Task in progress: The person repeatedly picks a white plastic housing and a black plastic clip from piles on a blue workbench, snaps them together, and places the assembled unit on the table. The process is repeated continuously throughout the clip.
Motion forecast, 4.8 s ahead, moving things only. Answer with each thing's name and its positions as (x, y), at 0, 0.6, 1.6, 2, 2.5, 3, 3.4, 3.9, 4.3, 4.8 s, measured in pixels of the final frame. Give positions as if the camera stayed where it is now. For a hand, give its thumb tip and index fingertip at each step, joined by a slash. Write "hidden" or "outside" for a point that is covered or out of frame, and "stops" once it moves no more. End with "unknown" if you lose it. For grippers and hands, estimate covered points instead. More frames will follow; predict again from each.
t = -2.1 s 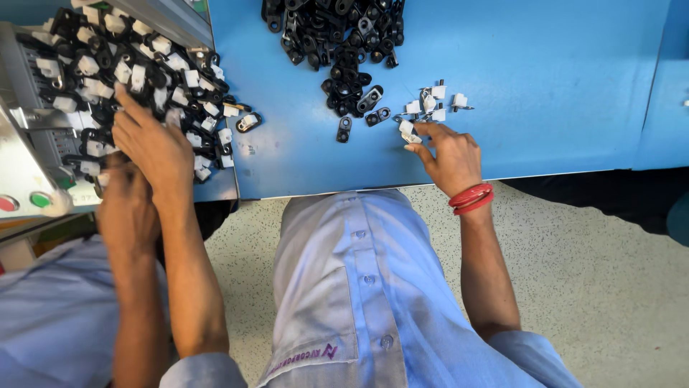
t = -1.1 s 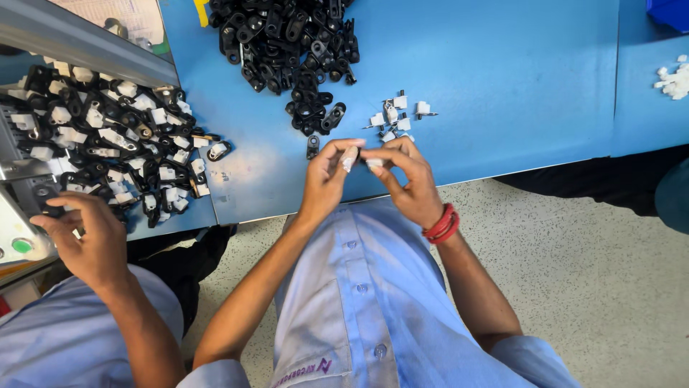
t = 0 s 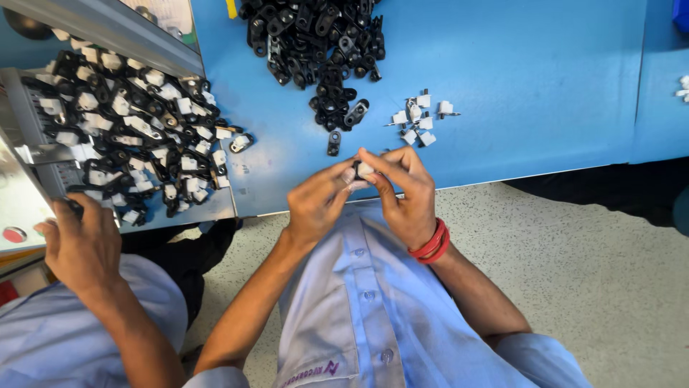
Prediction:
white plastic housing: (364, 169) (380, 185) (394, 172) (373, 198) (377, 187) (365, 164) hidden hidden hidden hidden
black plastic clip: (356, 170) (374, 176) (377, 161) (372, 189) (370, 172) (353, 163) hidden hidden hidden hidden
white plastic housing: hidden hidden hidden hidden hidden hidden (385, 163) (359, 157) (370, 160) (380, 176)
black plastic clip: (334, 142) (334, 142) (334, 142) (334, 142) (334, 142) (334, 142) (334, 142) (310, 153) (322, 162) (364, 191)
left hand: (351, 184)/(349, 175) (366, 189)/(366, 187) (354, 166)/(361, 158) (350, 169)/(356, 173) (351, 178)/(362, 161) (344, 169)/(353, 145) (159, 152)/(137, 120) (317, 165)/(325, 151) (339, 166)/(343, 150) (353, 183)/(364, 166)
right hand: (370, 176)/(365, 151) (372, 197)/(391, 178) (373, 175)/(400, 164) (362, 217)/(377, 186) (361, 210)/(383, 175) (357, 175)/(359, 149) (388, 162)/(385, 143) (363, 163)/(352, 149) (360, 166)/(369, 150) (378, 181)/(387, 170)

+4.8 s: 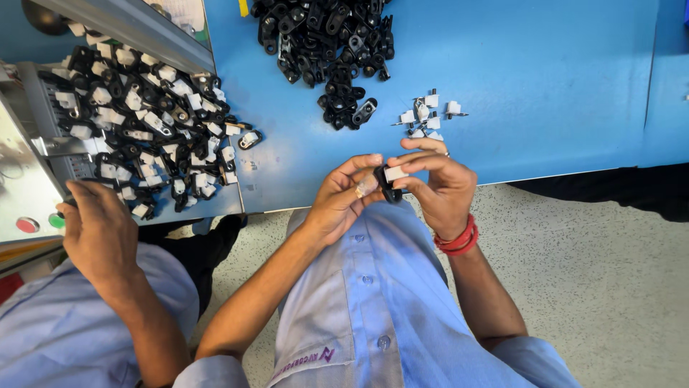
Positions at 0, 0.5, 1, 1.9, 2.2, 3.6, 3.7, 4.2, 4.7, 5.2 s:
white plastic housing: (395, 174) (377, 200) (385, 187) (381, 186) (364, 189) (344, 164) (234, 125) hidden hidden hidden
black plastic clip: (386, 184) (369, 213) (364, 182) (346, 176) (329, 175) (321, 166) (219, 138) hidden hidden hidden
white plastic housing: (435, 137) (435, 137) (435, 137) (435, 137) (435, 137) (435, 137) (435, 137) (416, 142) (406, 150) (375, 170)
black plastic clip: (365, 110) (365, 110) (365, 110) (365, 110) (365, 110) (365, 110) (365, 110) (365, 110) (383, 148) (371, 181)
left hand: (368, 180)/(378, 164) (360, 200)/(361, 193) (362, 190)/(365, 165) (348, 183)/(354, 179) (340, 177)/(344, 172) (323, 172)/(323, 151) (236, 144)/(219, 124) (332, 122)/(330, 100) (382, 147)/(386, 126) (356, 175)/(362, 167)
right hand: (394, 178)/(403, 167) (389, 194)/(379, 199) (380, 201)/(388, 171) (372, 184)/(383, 176) (350, 203)/(365, 179) (368, 179)/(360, 139) (387, 163)/(391, 129) (406, 150)/(420, 133) (391, 155)/(405, 142) (377, 175)/(377, 152)

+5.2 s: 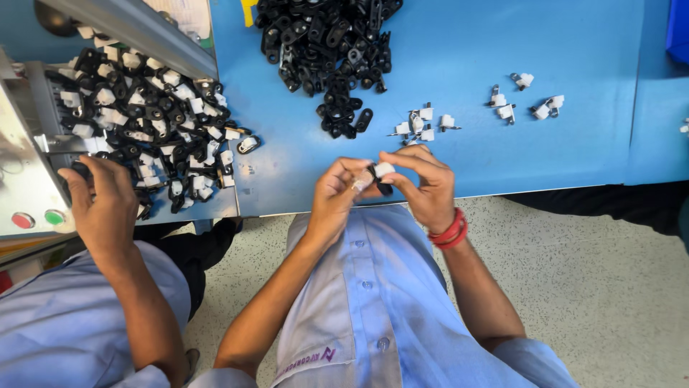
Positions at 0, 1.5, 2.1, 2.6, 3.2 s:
white plastic housing: (383, 169) (368, 156) (341, 148) (343, 178) (346, 186)
black plastic clip: (379, 180) (360, 160) (337, 145) (342, 173) (348, 171)
left hand: (363, 175)/(368, 169) (354, 167)/(354, 168) (331, 154)/(336, 159) (350, 166)/(354, 163) (336, 190)/(343, 164)
right hand: (383, 176)/(385, 153) (365, 175)/(387, 156) (341, 158)/(357, 150) (347, 204)/(363, 178) (347, 208)/(367, 179)

